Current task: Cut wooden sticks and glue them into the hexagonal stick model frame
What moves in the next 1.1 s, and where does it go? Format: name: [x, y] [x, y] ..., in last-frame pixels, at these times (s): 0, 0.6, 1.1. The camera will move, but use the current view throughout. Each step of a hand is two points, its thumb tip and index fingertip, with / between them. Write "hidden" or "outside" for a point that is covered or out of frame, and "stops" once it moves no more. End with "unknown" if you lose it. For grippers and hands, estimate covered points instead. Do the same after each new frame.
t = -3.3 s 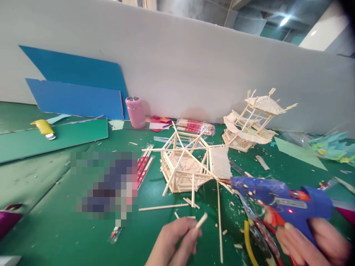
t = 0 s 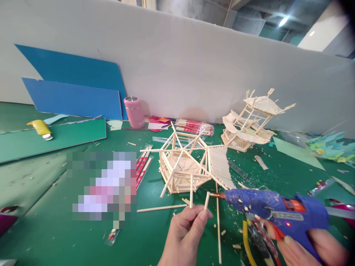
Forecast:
blue hot glue gun: hidden [289, 194] [264, 198]
short wooden stick: [206, 204] [207, 200] [206, 197]
left hand: [208, 211]/[214, 222] [208, 207]/[214, 216] [208, 203]/[215, 212]

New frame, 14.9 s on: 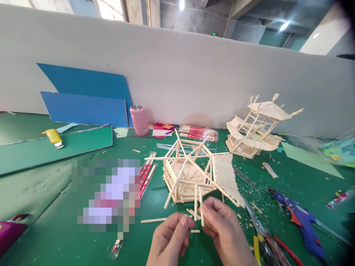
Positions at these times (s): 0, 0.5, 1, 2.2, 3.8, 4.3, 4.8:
short wooden stick: [201, 206] [200, 204] [200, 203] [198, 202] stops
left hand: [189, 216]/[195, 230] [192, 212]/[193, 233] [191, 202]/[191, 228] [194, 206]/[194, 230] unknown
right hand: [203, 204]/[207, 219] [201, 201]/[204, 216] [199, 200]/[202, 215] [197, 200]/[195, 211] [200, 190]/[188, 195] stops

